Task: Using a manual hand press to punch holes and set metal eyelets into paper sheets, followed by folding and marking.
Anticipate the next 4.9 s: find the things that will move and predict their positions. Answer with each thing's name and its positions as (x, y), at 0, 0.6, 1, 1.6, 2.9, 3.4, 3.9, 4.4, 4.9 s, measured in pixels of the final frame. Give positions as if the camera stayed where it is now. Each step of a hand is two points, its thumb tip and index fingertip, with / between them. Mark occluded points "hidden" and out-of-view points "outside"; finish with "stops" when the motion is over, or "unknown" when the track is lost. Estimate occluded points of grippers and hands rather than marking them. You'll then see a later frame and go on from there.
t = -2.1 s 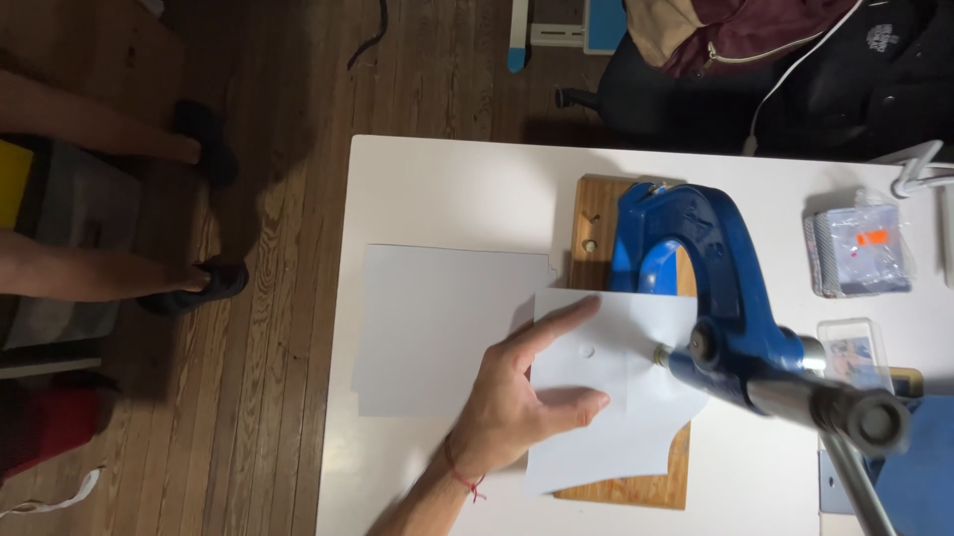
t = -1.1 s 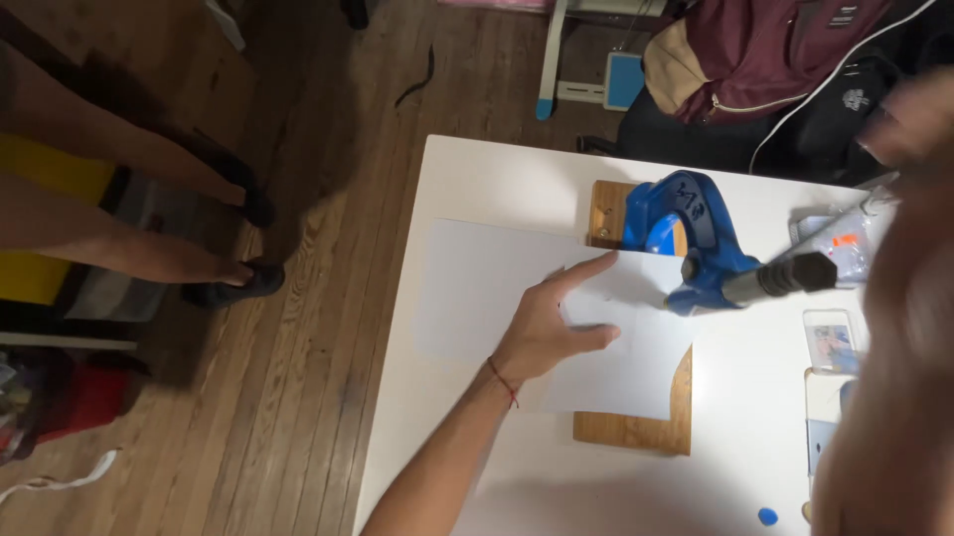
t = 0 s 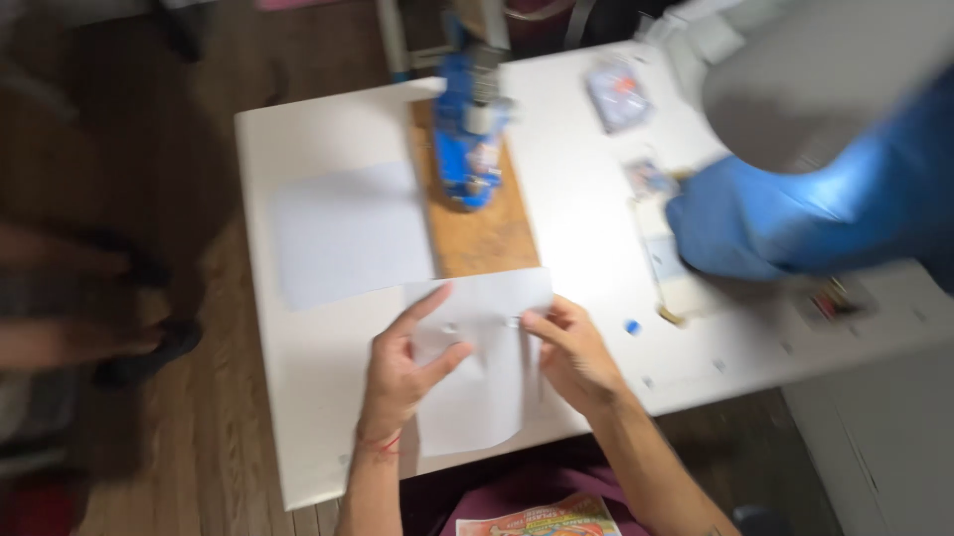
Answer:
white paper sheet with punched holes: (480, 360) (493, 393) (499, 385) (489, 384) (451, 358) (435, 351) (434, 357) stops
left hand: (471, 354)/(447, 292) (494, 386)/(474, 324) (489, 377)/(462, 318) (475, 377)/(450, 320) (397, 365)/(401, 383) (425, 410)/(405, 379) (409, 397)/(395, 382) (409, 395)/(405, 378) (408, 398)/(400, 376)
right hand: (509, 316)/(508, 291) (539, 351)/(528, 328) (507, 358)/(541, 306) (505, 352)/(523, 334) (406, 388)/(403, 398) (433, 362)/(422, 357) (414, 395)/(411, 399) (426, 388)/(419, 394) (424, 398)/(414, 389)

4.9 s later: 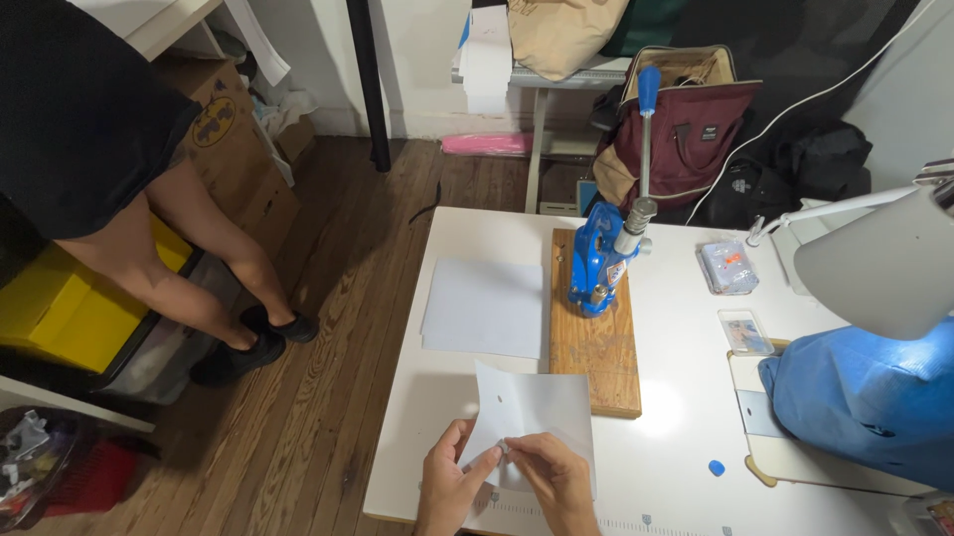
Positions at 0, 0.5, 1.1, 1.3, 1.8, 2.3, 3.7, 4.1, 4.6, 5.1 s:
white paper sheet with punched holes: (534, 426) (533, 424) (531, 426) (528, 428) (512, 448) (507, 450) (715, 317) (673, 332) stops
left hand: (498, 448)/(495, 428) (499, 451)/(495, 437) (494, 444)/(485, 460) (494, 453)/(479, 466) (477, 454)/(463, 420) (471, 448)/(466, 427) (583, 419)/(591, 399) (497, 377)/(500, 360) (484, 354)/(469, 309) (456, 321)/(428, 276)
right hand: (509, 456)/(503, 444) (511, 451)/(509, 451) (504, 458)/(500, 464) (517, 454)/(514, 455) (717, 410)/(707, 404) (721, 423)/(723, 401) (734, 332)/(747, 312) (732, 369)/(775, 353) (747, 393)/(758, 370) (712, 413)/(712, 396)

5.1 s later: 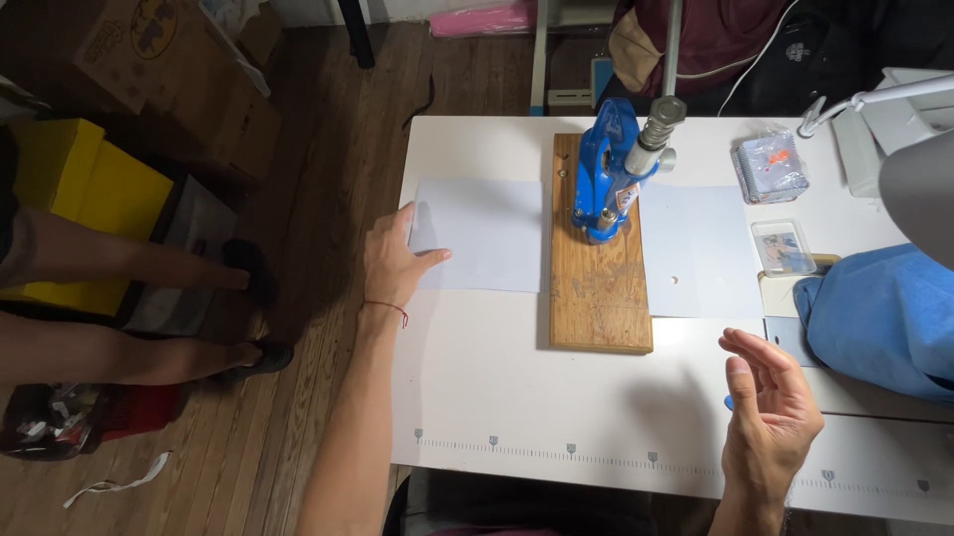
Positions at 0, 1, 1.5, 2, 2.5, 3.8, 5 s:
plain white paper sheet: (477, 234) (462, 244) (463, 356) (420, 394) (424, 368) (459, 359) (414, 327)
left hand: (446, 255)/(410, 205) (408, 254)/(390, 215) (418, 370)/(405, 336) (431, 438)/(393, 397) (470, 402)/(461, 357) (473, 455)/(474, 429) (78, 354)/(125, 314)
right hand: (738, 358)/(738, 336) (753, 404)/(760, 373) (526, 445)/(546, 380) (476, 416)/(470, 411) (474, 374)/(495, 338) (544, 401)/(523, 392) unknown

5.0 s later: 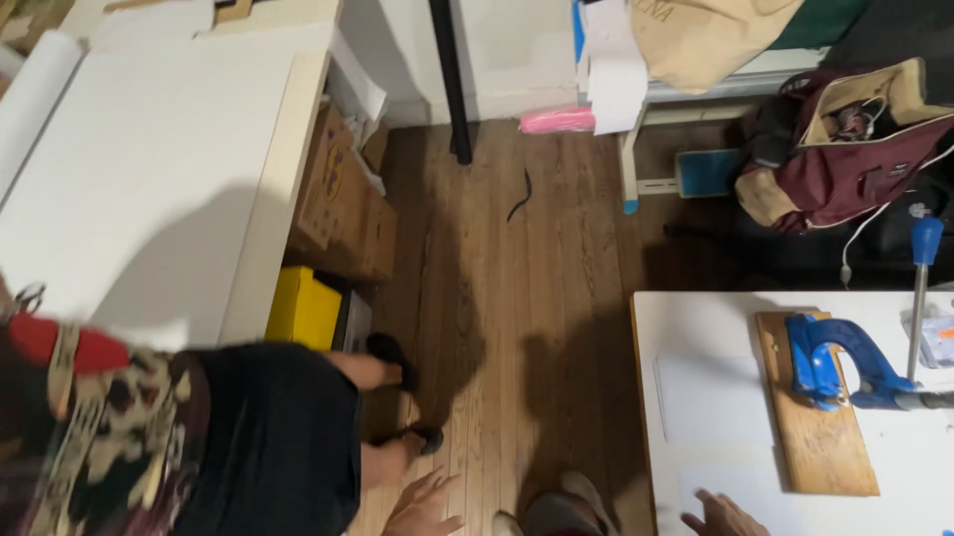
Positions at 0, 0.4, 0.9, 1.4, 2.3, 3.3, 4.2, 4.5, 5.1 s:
beige tote bag: (704, 37) (704, 37) (704, 37) (721, 73) (713, 64) (722, 80) (711, 57) stops
thin plastic bag of eyelets: hidden hidden hidden hidden hidden hidden outside (731, 25) (728, 207)
left hand: (467, 519)/(463, 473) (511, 358)/(514, 328) (586, 122)/(603, 110) (679, 36)/(657, 40) outside outside outside (743, 6)/(765, 12) (739, 201)/(751, 206)

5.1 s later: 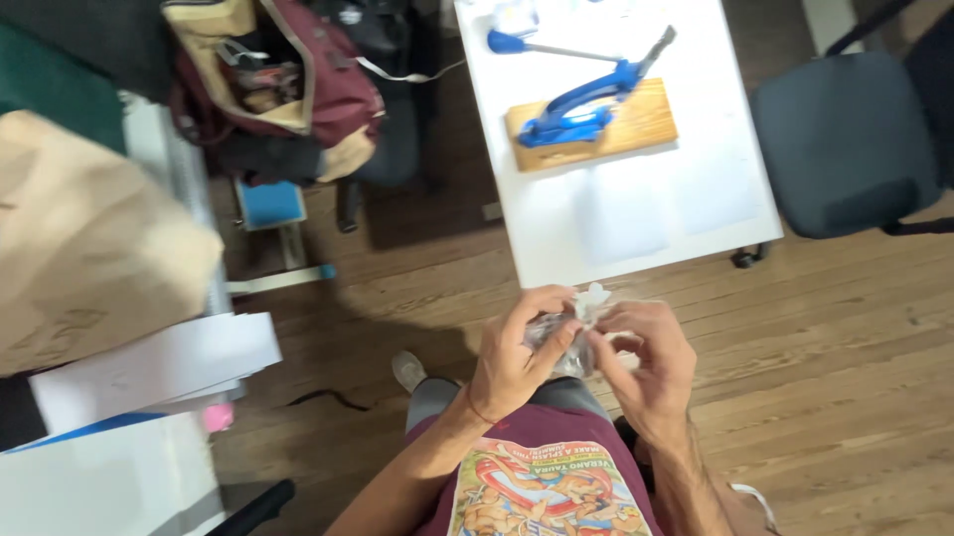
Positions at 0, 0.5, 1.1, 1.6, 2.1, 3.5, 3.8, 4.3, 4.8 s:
thin plastic bag of eyelets: (571, 331) (750, 265) (937, 158) outside outside (818, 27) (812, 60) (887, 39) (949, 16)
left hand: (576, 326)/(573, 308) (776, 247)/(783, 232) outside outside outside (807, 42)/(808, 50) (808, 53)/(785, 60) (904, 32)/(895, 28) outside/(933, 21)
right hand: (591, 329)/(608, 317) (770, 255)/(774, 251) (932, 190)/outside outside outside (838, 22)/(799, 21) (779, 34)/(770, 23) (865, 16)/(868, 5) outside

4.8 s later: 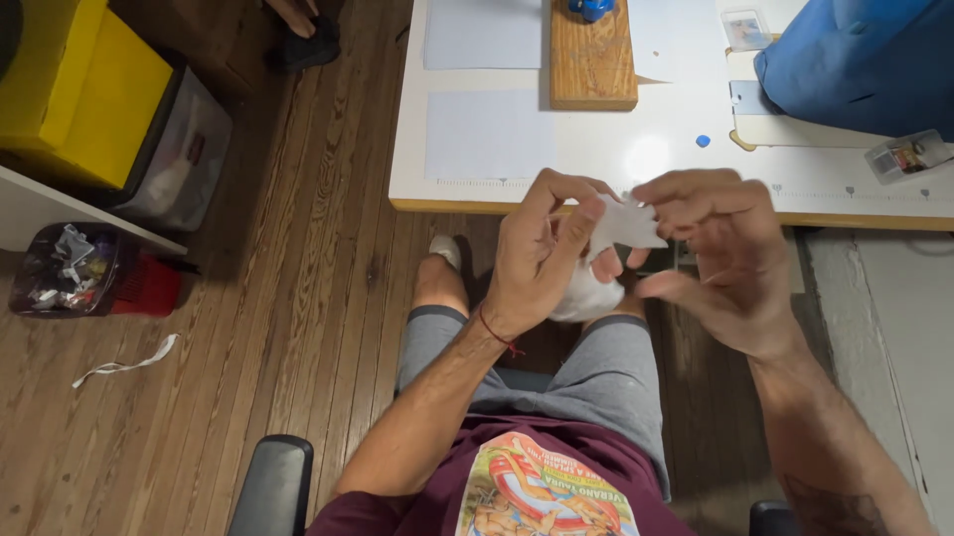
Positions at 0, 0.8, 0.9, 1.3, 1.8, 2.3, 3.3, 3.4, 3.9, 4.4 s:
white paper sheet with punched holes: (678, 37) (678, 37) (678, 37) (678, 37) (678, 37) (678, 37) (678, 37) (672, 42) (670, 30) (657, 35)
thin plastic bag of eyelets: (608, 256) (654, 98) (671, 95) (654, 115) (645, 119) (620, 153) (798, 118) (796, 136) (788, 152) (790, 41)
left hand: (595, 210)/(603, 212) (622, 71)/(621, 89) (625, 50)/(626, 72) (648, 105)/(641, 93) (618, 140)/(614, 137) (618, 156)/(625, 144) (645, 116)/(650, 77) (641, 113)/(648, 77) (638, 101)/(624, 81) (598, 140)/(617, 88)
right hand: (652, 269)/(675, 224) (696, 94)/(683, 125) (717, 94)/(704, 95) (666, 144)/(666, 138) (693, 132)/(667, 91) (632, 200)/(626, 212) (773, 75)/(794, 70) (787, 97)/(807, 93) (816, 150)/(831, 164) (818, 39)/(803, 36)

